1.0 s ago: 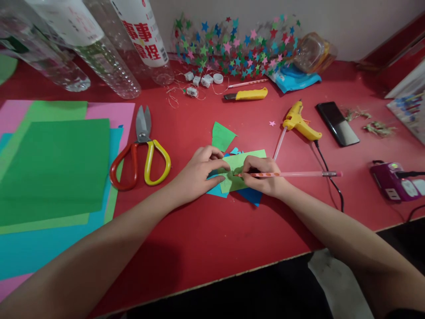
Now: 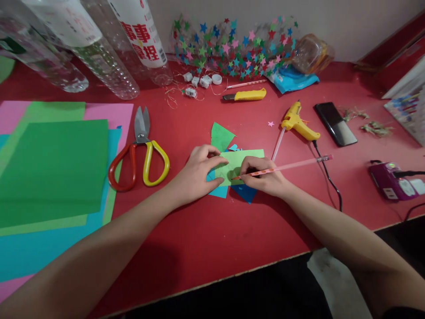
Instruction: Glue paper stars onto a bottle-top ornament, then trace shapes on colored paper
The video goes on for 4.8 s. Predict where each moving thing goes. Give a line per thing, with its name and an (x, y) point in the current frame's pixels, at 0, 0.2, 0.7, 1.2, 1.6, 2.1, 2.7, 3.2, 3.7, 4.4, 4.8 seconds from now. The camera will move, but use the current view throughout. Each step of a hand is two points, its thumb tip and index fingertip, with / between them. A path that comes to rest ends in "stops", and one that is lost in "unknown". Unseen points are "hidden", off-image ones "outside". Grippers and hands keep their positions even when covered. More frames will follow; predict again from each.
pink pencil: (282, 167) (281, 167) (283, 168) (289, 167) (284, 173) (284, 176) (290, 173) (288, 178) (283, 173) (290, 164) (305, 164)
right hand: (244, 178)/(246, 180) (244, 178)/(246, 181) (243, 173)/(247, 175) (249, 177)/(251, 178) (245, 178)/(249, 180) (241, 178)/(244, 182) (247, 174)/(251, 177) (245, 180)/(249, 184) (244, 178)/(247, 182) (246, 159)/(248, 161) (257, 150)/(258, 151)

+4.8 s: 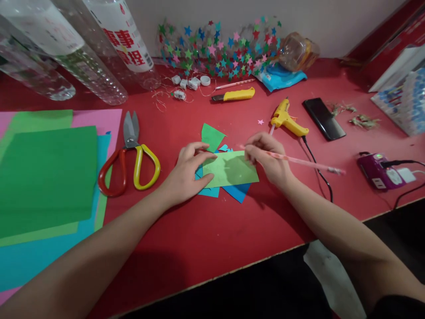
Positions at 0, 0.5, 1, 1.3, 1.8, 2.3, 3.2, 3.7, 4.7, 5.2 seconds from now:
pink pencil: (292, 159) (285, 161) (271, 165) (270, 160) (270, 160) (271, 158) (269, 159) (269, 159) (271, 158) (276, 157)
light green paper rectangle: (230, 168) (229, 172) (226, 178) stops
right hand: (246, 148)/(247, 149) (240, 152)/(242, 153) (233, 168)/(231, 166) (232, 166)/(236, 167) (233, 166)/(237, 166) (232, 163)/(234, 163) (235, 167)/(235, 167) (236, 168)/(235, 169) (234, 161)/(236, 162) (238, 165)/(240, 166)

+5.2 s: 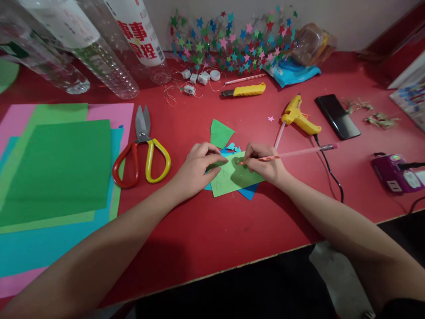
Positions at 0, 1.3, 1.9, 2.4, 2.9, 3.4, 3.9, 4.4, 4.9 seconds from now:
pink pencil: (287, 155) (284, 161) (289, 158) (285, 166) (283, 164) (291, 169) (260, 171) (268, 166) (274, 170)
left hand: (218, 166)/(227, 162) (218, 166)/(226, 160) (219, 166)/(226, 161) (219, 166)/(226, 160) (219, 166)/(227, 161) (214, 158)/(224, 154) (221, 173)/(227, 151) (217, 158)/(221, 155) (217, 160)/(220, 161)
right hand: (248, 162)/(250, 163) (244, 162)/(246, 163) (249, 160)/(250, 161) (244, 165)/(246, 168) (242, 165)/(245, 168) (247, 160)/(248, 158) (242, 171)/(241, 152) (254, 154)/(253, 148) (255, 153)/(255, 150)

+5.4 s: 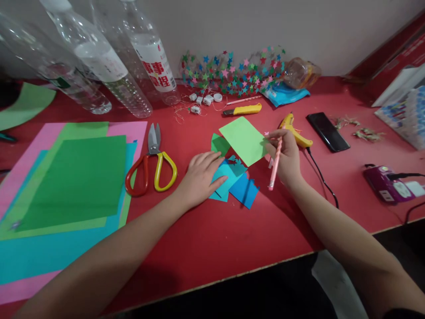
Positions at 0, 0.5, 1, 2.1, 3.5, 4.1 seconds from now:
pink pencil: (276, 162) (264, 154) (252, 198) (264, 199) (274, 175) (272, 175)
light blue paper rectangle: (230, 178) (229, 179) (230, 178) (237, 179) (240, 179) (240, 180)
left hand: (227, 176)/(225, 159) (229, 183)/(233, 172) (226, 186)/(227, 167) (225, 183)/(228, 172) stops
right hand: (267, 147)/(270, 139) (256, 143)/(256, 138) (236, 184)/(233, 180) (240, 182)/(240, 181) (238, 180)/(241, 181) (237, 177)/(241, 178)

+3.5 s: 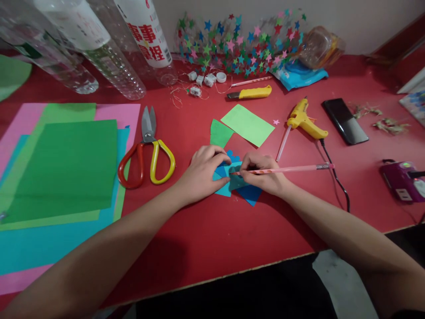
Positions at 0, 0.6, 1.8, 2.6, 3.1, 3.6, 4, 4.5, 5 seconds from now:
pink pencil: (284, 169) (282, 170) (291, 171) (277, 177) (286, 175) (292, 173) (288, 179) (284, 182) (285, 176)

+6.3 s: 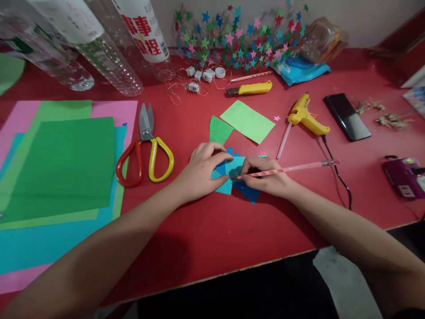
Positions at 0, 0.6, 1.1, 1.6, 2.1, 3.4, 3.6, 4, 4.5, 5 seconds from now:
pink pencil: (288, 169) (287, 170) (295, 168) (290, 173) (284, 178) (292, 182) (291, 183) (300, 163) (293, 162) (293, 163)
right hand: (246, 177)/(248, 180) (243, 170)/(249, 172) (249, 175)/(253, 177) (245, 175)/(249, 178) (240, 176)/(242, 180) (246, 178)/(249, 183) (245, 180)/(247, 185) (249, 155)/(252, 159) (247, 169)/(250, 169) (249, 169)/(252, 172)

